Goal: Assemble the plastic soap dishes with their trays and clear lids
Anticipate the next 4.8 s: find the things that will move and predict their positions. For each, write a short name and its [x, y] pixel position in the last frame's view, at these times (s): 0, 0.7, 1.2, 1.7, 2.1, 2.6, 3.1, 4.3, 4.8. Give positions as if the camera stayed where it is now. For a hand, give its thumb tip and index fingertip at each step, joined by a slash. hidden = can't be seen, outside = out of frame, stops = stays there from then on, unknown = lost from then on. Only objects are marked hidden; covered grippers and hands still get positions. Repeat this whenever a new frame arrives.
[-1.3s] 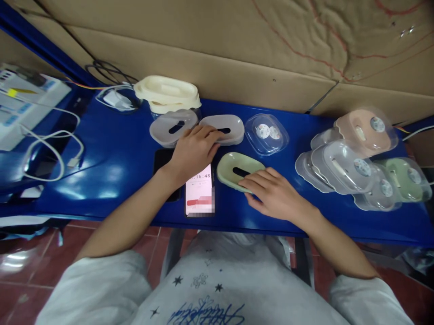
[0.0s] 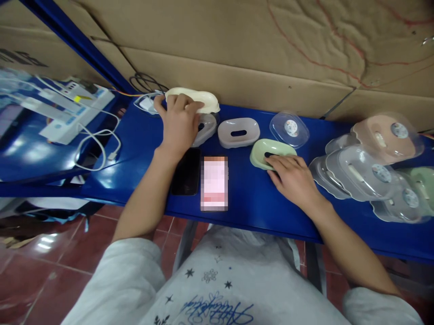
green slotted soap dish: [271, 154] [270, 150] [260, 167] [254, 166] stops
cream scalloped tray: [193, 98] [255, 171] [259, 177] hidden hidden hidden hidden hidden hidden
clear lid with sticker: hidden hidden hidden hidden hidden [205, 122] [214, 122] [255, 159] [257, 162]
left hand: [202, 113]/[204, 103] [255, 192]/[264, 189] [247, 183]/[252, 171] [243, 150]/[241, 145] [183, 106]/[186, 91] [214, 132]/[213, 120] [218, 128]/[222, 118] [245, 175]/[254, 157] [245, 178]/[252, 165]
right hand: [270, 169]/[264, 160] [275, 169]/[269, 153] [262, 186]/[253, 175] [265, 184]/[252, 177] [266, 186]/[253, 178] [265, 187]/[254, 178] [265, 187]/[253, 178] [267, 181]/[269, 156] [267, 184]/[266, 157]

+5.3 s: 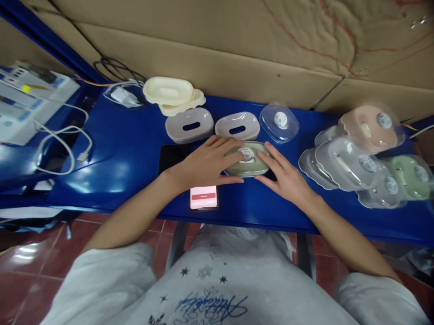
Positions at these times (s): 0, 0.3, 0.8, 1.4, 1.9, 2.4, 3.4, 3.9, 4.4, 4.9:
green slotted soap dish: [247, 161] [257, 161] [271, 148] [231, 121] stops
pale lilac slotted soap dish: [237, 127] [238, 128] [236, 112] [254, 143] [250, 158] [254, 155] [252, 159] [250, 162] [251, 165] [247, 162]
cream scalloped tray: [168, 90] [168, 90] [168, 90] [168, 90] [168, 90] [168, 91] [252, 175] hidden hidden hidden
clear lid with sticker: [247, 157] [257, 158] [272, 144] [231, 116] stops
clear lid with sticker: [279, 123] [279, 123] [279, 123] [279, 123] [279, 123] [279, 123] [279, 123] [279, 122] [276, 127] [248, 158]
left hand: [240, 175]/[245, 159] [232, 148]/[236, 141] [228, 134]/[228, 126] [238, 162]/[243, 154] [222, 140]/[223, 138] [165, 98]/[168, 98] [240, 173]/[247, 170] [239, 177]/[241, 175] [237, 175]/[245, 165] [237, 175]/[252, 156]
right hand: [258, 177]/[257, 149] [260, 175]/[267, 155] [268, 165]/[279, 150] [267, 157]/[274, 135] [269, 168]/[259, 153] [265, 174]/[259, 162] [259, 179]/[251, 171] [268, 143]/[281, 118] [273, 146]/[281, 121] [257, 182]/[250, 158]

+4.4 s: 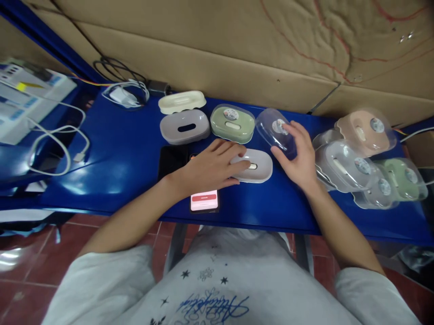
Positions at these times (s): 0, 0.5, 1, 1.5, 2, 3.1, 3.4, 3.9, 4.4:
pale lilac slotted soap dish: [251, 166] [248, 164] [246, 164] [244, 154] [240, 134] [286, 145] stops
grey slotted soap dish: [185, 127] [185, 127] [185, 127] [185, 127] [185, 127] [203, 124] [202, 124] [191, 96] [183, 98]
cream scalloped tray: [182, 102] [182, 102] [182, 102] [182, 102] [182, 102] [182, 102] [182, 102] [182, 102] [190, 109]
clear lid with sticker: [276, 129] [248, 159] [247, 161] [244, 151] [240, 130] [287, 141] stops
clear lid with sticker: hidden [274, 126] [274, 126] [276, 128] [266, 165] [251, 155] stops
left hand: [237, 177]/[246, 166] [237, 176]/[253, 158] [236, 177]/[248, 160] [231, 164]/[237, 150] [231, 146]/[228, 119] [209, 132]/[214, 127] [204, 130]/[201, 111] [189, 103]/[184, 103] [187, 114]/[184, 108]
right hand: [273, 148]/[280, 123] [257, 183]/[250, 159] [254, 184]/[246, 161] [273, 155]/[275, 138] [257, 184]/[256, 180] [255, 174]/[252, 162] stops

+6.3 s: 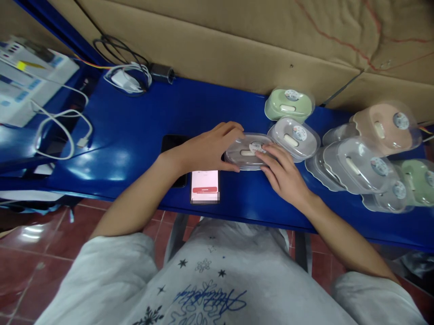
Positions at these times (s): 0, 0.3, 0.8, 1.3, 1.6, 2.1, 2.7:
grey slotted soap dish: [248, 153] [246, 154] [247, 153] [249, 150] [251, 149] [252, 149] [224, 118]
clear lid with sticker: [250, 149] [248, 150] [248, 151] [251, 147] [253, 146] [254, 147] [225, 114]
left hand: [238, 171]/[247, 140] [237, 171]/[243, 144] [233, 168]/[246, 145] [239, 163]/[255, 132] [241, 160]/[257, 133] [245, 168]/[251, 137] [220, 131]/[224, 105]
right hand: [263, 169]/[253, 153] [264, 168]/[248, 156] [268, 168]/[245, 155] [272, 166]/[249, 151] [273, 166]/[250, 151] [265, 167]/[248, 151] [277, 155]/[283, 131]

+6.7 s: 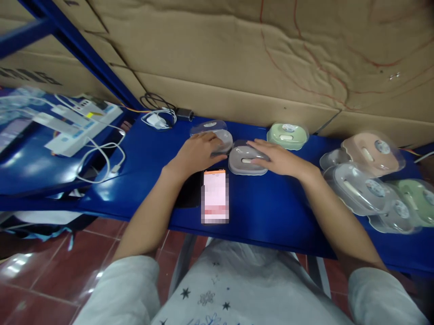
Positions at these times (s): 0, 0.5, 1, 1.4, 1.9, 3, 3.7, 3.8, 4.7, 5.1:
green slotted soap dish: [288, 136] [288, 136] [288, 136] [290, 136] [288, 143] [194, 104] [235, 104] [241, 107] [238, 122] [237, 119]
pale lilac slotted soap dish: [248, 162] [249, 159] [258, 147] [263, 125] stops
grey slotted soap dish: [216, 142] [215, 139] [212, 132] [206, 120] stops
cream scalloped tray: hidden hidden hidden hidden hidden [196, 112] [222, 134] [220, 133] [218, 139] [215, 137]
cream scalloped tray: hidden hidden [252, 170] [252, 170] [254, 159] stops
clear lid with sticker: [288, 132] [288, 132] [288, 132] [291, 132] [289, 138] [249, 125] hidden hidden [279, 150] [281, 148]
clear lid with sticker: [248, 151] [251, 136] hidden hidden hidden hidden hidden hidden hidden hidden
left hand: [224, 155]/[224, 146] [220, 143]/[222, 139] [216, 139]/[219, 133] [238, 163]/[245, 152] [235, 157]/[240, 155] [195, 109]/[183, 105] [226, 145]/[216, 113] [223, 147]/[209, 117] [212, 155]/[214, 132] [213, 158]/[210, 128]
right hand: [252, 161]/[246, 142] [250, 172]/[243, 163] [252, 161]/[244, 152] [280, 148]/[277, 126] [281, 156]/[287, 132] [246, 136]/[242, 117] [249, 112]/[242, 119] [248, 117]/[242, 121] [256, 134]/[253, 122] [268, 128]/[269, 128]

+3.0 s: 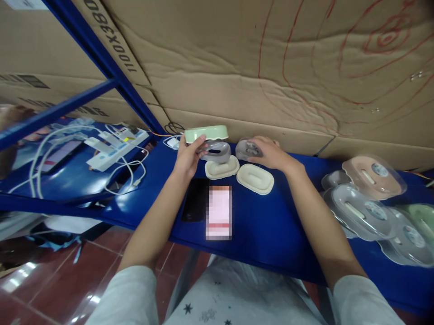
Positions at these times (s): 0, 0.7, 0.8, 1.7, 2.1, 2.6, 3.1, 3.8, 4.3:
green slotted soap dish: [206, 133] [238, 134] [243, 135] [242, 146] stops
cream scalloped tray: [207, 139] [227, 157] [226, 156] [224, 160] [222, 158] [223, 159] [219, 156] stops
clear lid with sticker: [251, 148] hidden hidden [279, 170] [281, 169] [287, 162] [257, 177] [256, 173] hidden
assembled grey soap dish with lid: [361, 211] [361, 211] [361, 211] [361, 211] [361, 211] [361, 211] [361, 211] [354, 207] [277, 175]
left hand: [207, 136]/[197, 133] [230, 165]/[223, 139] [228, 167]/[218, 142] [219, 174]/[221, 154] [219, 176]/[218, 150] [217, 172]/[221, 148] [220, 174]/[227, 151] [238, 179]/[243, 166] [261, 203]/[247, 149]
right hand: [249, 158]/[245, 141] [249, 140]/[245, 144] [250, 142]/[245, 145] [257, 156]/[255, 146] [269, 151]/[270, 150] [271, 167]/[282, 150] [256, 189]/[250, 175] [340, 212]/[353, 174] [273, 197]/[275, 154]

